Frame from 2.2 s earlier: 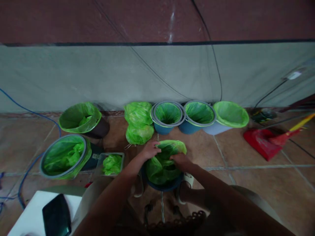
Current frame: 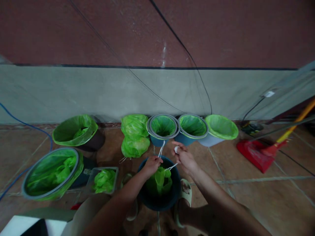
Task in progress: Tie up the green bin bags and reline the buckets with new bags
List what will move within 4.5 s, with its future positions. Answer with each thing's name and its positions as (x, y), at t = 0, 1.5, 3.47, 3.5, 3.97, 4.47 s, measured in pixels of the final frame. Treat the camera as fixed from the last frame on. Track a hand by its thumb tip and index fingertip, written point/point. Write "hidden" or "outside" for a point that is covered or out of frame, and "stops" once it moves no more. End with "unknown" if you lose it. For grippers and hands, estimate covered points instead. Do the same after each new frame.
left hand: (161, 160)/(164, 164) (164, 166)/(167, 169) (162, 154)/(162, 160) (161, 153)/(161, 159) (153, 144)/(151, 143) (167, 160)/(165, 161)

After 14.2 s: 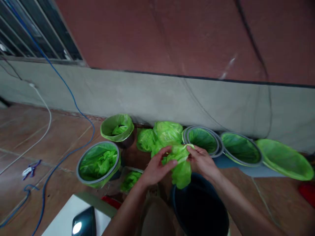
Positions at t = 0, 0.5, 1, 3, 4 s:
empty green bin bag: (179, 165) outside outside (250, 190) outside
left hand: (175, 162)/(172, 149) (194, 179)/(203, 166) (205, 216)/(218, 196) (170, 197)/(173, 179) outside/(205, 211)
right hand: (186, 146)/(182, 151) (283, 212)/(266, 207) outside unknown

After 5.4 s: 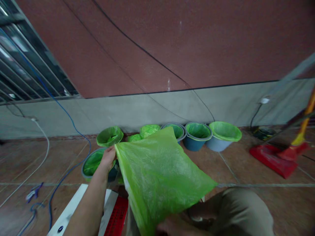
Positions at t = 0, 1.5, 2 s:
empty green bin bag: (158, 177) (145, 197) (133, 203)
left hand: (121, 146)/(120, 148) (118, 198)/(117, 196) (103, 211)/(99, 209)
right hand: outside (156, 188)/(154, 187) (163, 181)/(163, 175)

